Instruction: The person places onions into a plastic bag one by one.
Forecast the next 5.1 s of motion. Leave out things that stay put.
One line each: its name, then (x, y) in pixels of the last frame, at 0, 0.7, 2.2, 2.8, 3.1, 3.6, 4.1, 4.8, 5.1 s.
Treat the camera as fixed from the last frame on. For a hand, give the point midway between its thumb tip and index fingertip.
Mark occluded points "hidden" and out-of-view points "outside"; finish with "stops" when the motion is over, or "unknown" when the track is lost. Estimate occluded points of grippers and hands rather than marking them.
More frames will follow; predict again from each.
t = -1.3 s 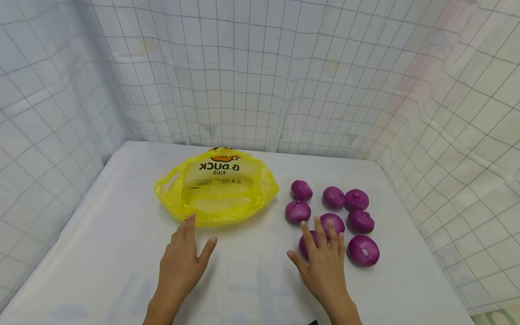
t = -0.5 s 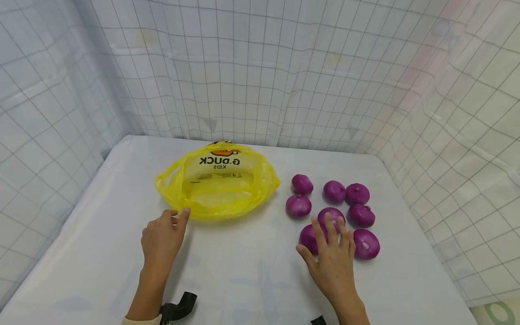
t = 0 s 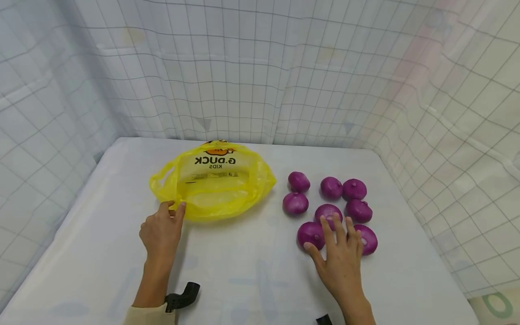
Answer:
red onion: (310, 237) (310, 237) (309, 236) (275, 198) (250, 180) (219, 172) (200, 178) (196, 188) (196, 188)
right hand: (305, 231) (310, 236) (301, 234) (268, 197) (242, 180) (211, 171) (192, 177) (198, 176) (234, 179)

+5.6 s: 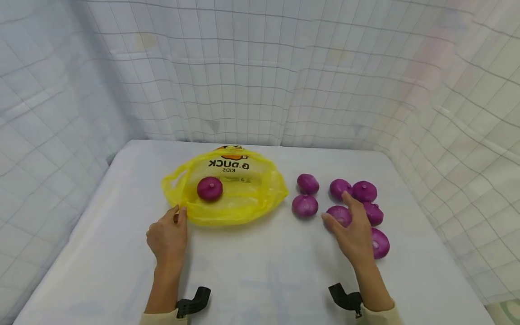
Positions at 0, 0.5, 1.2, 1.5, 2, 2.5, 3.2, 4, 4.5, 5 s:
red onion: (378, 244) (378, 244) (371, 242) (373, 241) (321, 201) (247, 172) (225, 173) (230, 179) stops
right hand: (324, 204) (369, 230) (365, 243) (364, 239) (314, 201) (242, 172) (219, 173) (219, 171) (261, 185) (343, 201)

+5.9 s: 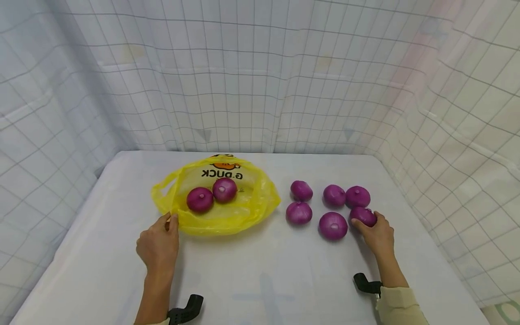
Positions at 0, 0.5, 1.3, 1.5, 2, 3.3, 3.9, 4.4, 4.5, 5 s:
red onion: (362, 218) (364, 217) (300, 199) (279, 196) (226, 191) (216, 209) (217, 213) stops
right hand: (356, 217) (357, 215) (293, 199) (272, 195) (218, 190) (205, 199) (252, 197) (305, 204) (314, 206) (330, 220)

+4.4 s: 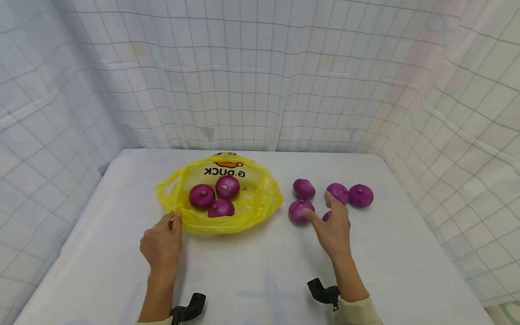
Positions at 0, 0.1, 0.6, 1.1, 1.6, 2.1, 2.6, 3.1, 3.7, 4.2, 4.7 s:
red onion: (331, 219) (331, 219) (331, 219) (337, 225) (338, 221) (311, 201) (259, 187) (217, 186) (209, 190) (197, 207) (194, 209)
right hand: (307, 202) (316, 204) (333, 218) (331, 224) (330, 220) (301, 202) (254, 188) (212, 186) (204, 190) (202, 191) (220, 184)

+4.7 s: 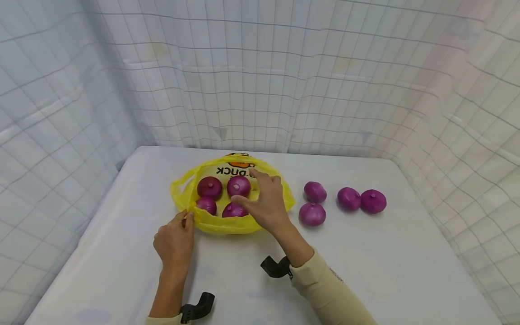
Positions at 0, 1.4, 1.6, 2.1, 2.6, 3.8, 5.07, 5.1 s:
red onion: (312, 214) (312, 214) (315, 214) (315, 213) (304, 196) (227, 187) (224, 200) (224, 200)
right hand: (233, 184) (308, 211) (305, 212) (306, 211) (297, 195) (219, 186) (280, 172) (285, 172)

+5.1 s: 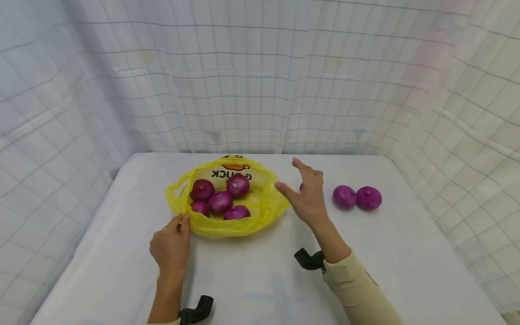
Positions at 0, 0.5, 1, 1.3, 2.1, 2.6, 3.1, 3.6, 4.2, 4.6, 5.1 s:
red onion: (369, 198) (369, 198) (367, 196) (369, 197) (299, 174) (233, 182) (225, 184) (231, 188) (253, 194) stops
right hand: (277, 173) (355, 186) (360, 195) (362, 197) (293, 174) (227, 182) (219, 183) (223, 184) (241, 173) (298, 168) (339, 186)

